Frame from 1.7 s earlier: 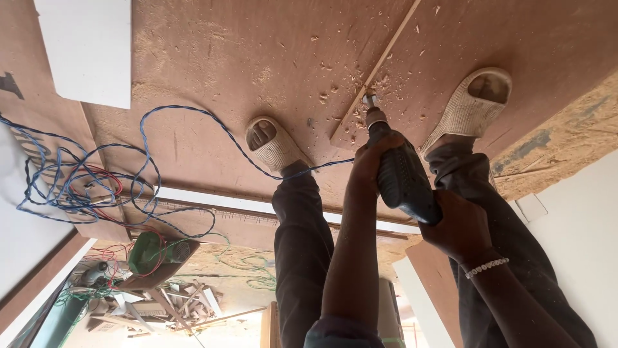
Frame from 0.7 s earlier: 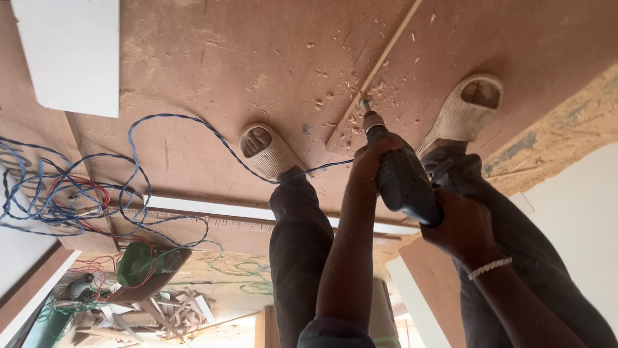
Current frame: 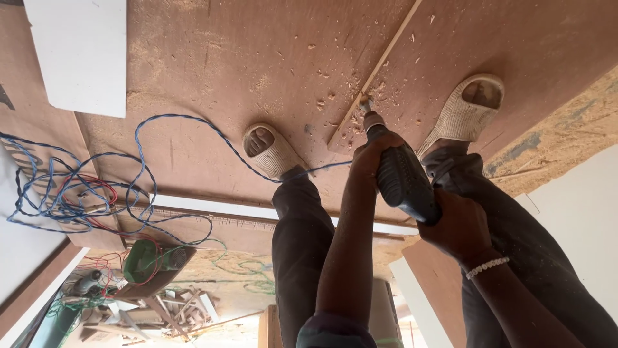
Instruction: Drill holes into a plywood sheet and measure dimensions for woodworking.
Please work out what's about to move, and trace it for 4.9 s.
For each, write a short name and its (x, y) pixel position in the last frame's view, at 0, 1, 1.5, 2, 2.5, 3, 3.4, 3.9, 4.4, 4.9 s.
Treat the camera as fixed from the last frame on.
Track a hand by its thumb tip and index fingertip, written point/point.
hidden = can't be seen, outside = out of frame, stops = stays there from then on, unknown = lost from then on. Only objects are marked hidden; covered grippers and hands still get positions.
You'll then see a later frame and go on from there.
dark corded electric drill: (398, 174) (396, 217) (378, 249) (377, 241) (398, 181) (397, 175) stops
left hand: (398, 140)/(397, 142) (394, 188)/(396, 184) (369, 220)/(382, 215) (367, 215)/(378, 208) (394, 149)/(403, 148) (392, 142)/(398, 143) (396, 136)/(398, 140) (398, 143)/(400, 147) (399, 143)/(405, 142) (400, 143)/(405, 142)
right hand: (424, 213)/(430, 208) (422, 262)/(432, 251) unknown

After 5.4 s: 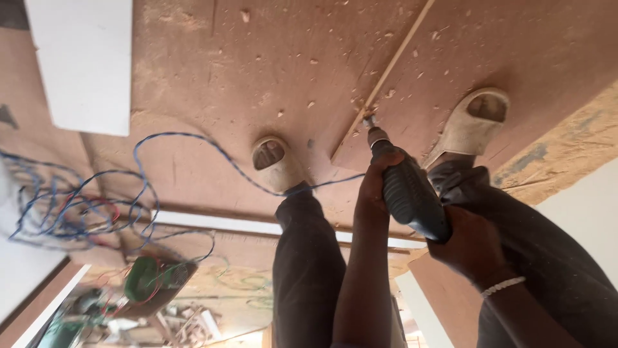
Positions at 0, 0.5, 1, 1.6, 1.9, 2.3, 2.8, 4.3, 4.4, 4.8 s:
left hand: (398, 156)/(411, 156) (397, 156)/(409, 158) (397, 168)/(409, 163) (392, 168)/(413, 161) (395, 167)/(409, 161) (396, 169)/(415, 167) (396, 170)/(413, 167) (396, 164)/(411, 162) stops

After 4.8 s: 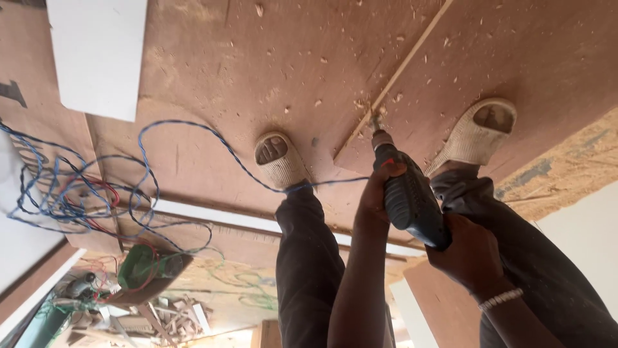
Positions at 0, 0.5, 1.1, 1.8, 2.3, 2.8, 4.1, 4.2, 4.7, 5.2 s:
dark corded electric drill: (407, 192) (408, 192) (408, 191) (407, 192) (405, 192) (406, 208) outside outside (394, 241) (403, 199)
left hand: (402, 166)/(418, 167) (404, 165)/(412, 163) (405, 164)/(413, 162) (405, 164)/(411, 161) (401, 165)/(406, 159) (403, 187)/(411, 181) outside outside (401, 230)/(397, 213) (408, 178)/(408, 174)
right hand: (430, 243)/(441, 233) (429, 239)/(439, 230) (427, 238)/(436, 231) (427, 238)/(436, 230) (425, 241)/(437, 236) (424, 259)/(431, 249) outside outside (388, 295)/(403, 279) (406, 252)/(417, 246)

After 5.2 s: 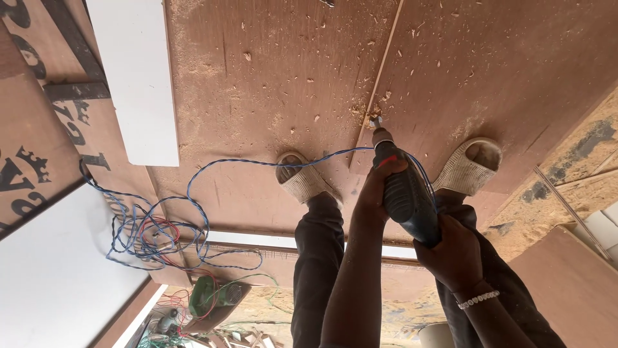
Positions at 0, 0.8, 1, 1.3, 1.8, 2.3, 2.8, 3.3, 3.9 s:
right hand: (418, 238)/(429, 231) (419, 232)/(428, 225) (419, 228)/(426, 220) (419, 230)/(427, 221) (426, 233)/(433, 219) (420, 226)/(429, 219) (420, 230)/(428, 223) stops

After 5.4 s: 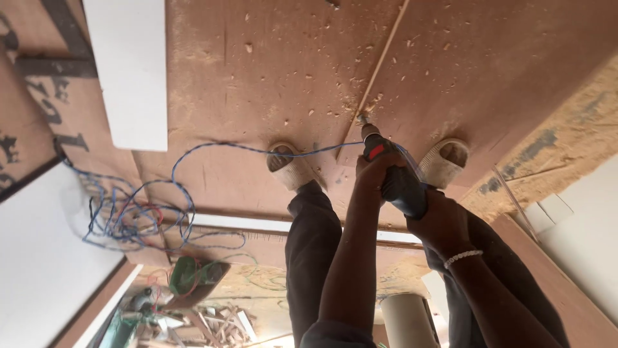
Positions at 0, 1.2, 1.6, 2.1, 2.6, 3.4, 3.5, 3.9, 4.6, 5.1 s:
left hand: (398, 161)/(393, 153) (397, 171)/(387, 164) (397, 173)/(386, 162) (398, 173)/(389, 163) (397, 174)/(389, 160) (395, 173)/(383, 165) (395, 170)/(390, 161) stops
right hand: (410, 220)/(414, 206) (404, 221)/(408, 213) (400, 223)/(406, 216) (403, 221)/(408, 212) (410, 223)/(414, 212) (401, 224)/(407, 217) (402, 223)/(407, 216) (416, 224)/(419, 207) (410, 221)/(415, 209) (414, 218)/(419, 201)

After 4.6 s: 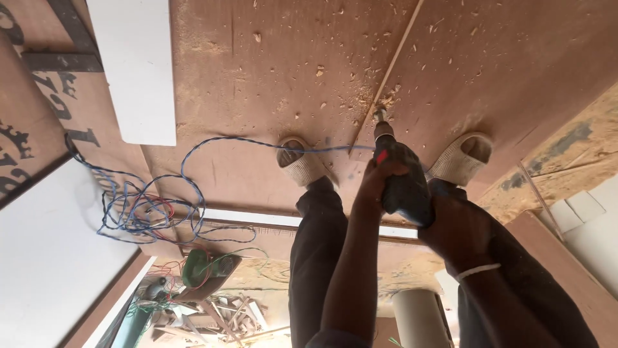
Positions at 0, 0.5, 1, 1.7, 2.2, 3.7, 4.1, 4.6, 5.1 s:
dark corded electric drill: (399, 174) (401, 176) (402, 171) (404, 176) (404, 175) (414, 173) (409, 173) stops
left hand: (408, 169)/(401, 158) (403, 167)/(405, 157) (404, 165)/(390, 157) (405, 164)/(404, 152) (404, 165)/(397, 156) (418, 162)/(412, 152) (416, 159)/(400, 153) (410, 158)/(402, 149) (385, 124)/(399, 129)
right hand: (423, 221)/(429, 208) (428, 219)/(433, 201) (430, 217)/(436, 201) (426, 219)/(431, 203) (417, 223)/(434, 207) (443, 216)/(449, 208) (433, 213)/(438, 207) (437, 212)/(442, 208) (447, 213)/(451, 200)

